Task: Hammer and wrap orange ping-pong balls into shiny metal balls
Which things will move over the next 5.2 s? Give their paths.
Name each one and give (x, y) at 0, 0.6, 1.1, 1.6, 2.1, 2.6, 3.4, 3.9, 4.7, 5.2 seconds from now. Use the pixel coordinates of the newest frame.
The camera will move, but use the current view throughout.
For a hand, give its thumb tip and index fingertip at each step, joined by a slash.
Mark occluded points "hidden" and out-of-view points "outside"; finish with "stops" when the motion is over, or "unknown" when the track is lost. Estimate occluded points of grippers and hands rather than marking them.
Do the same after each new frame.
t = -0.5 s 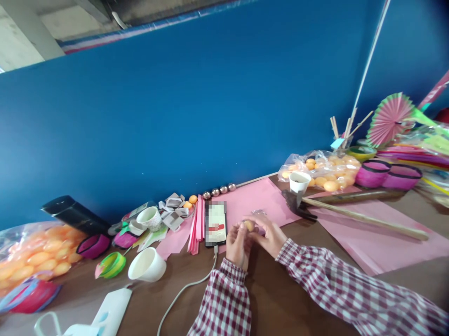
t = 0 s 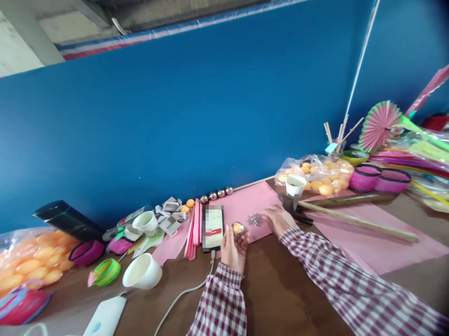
shiny metal half-shell: (258, 219) (258, 219) (258, 220) (251, 220) (244, 223) stops
left hand: (231, 224)/(239, 226) (235, 226)/(237, 225) (239, 227)/(239, 220) (239, 227)/(238, 221) (240, 227)/(237, 220) stops
right hand: (264, 215)/(260, 214) (264, 215)/(263, 219) (260, 215)/(258, 216) (251, 221)/(251, 225) (249, 225)/(250, 225) (248, 227)/(249, 230) (247, 227)/(248, 231) (247, 228)/(248, 232) (248, 228)/(246, 219) (248, 228)/(245, 219)

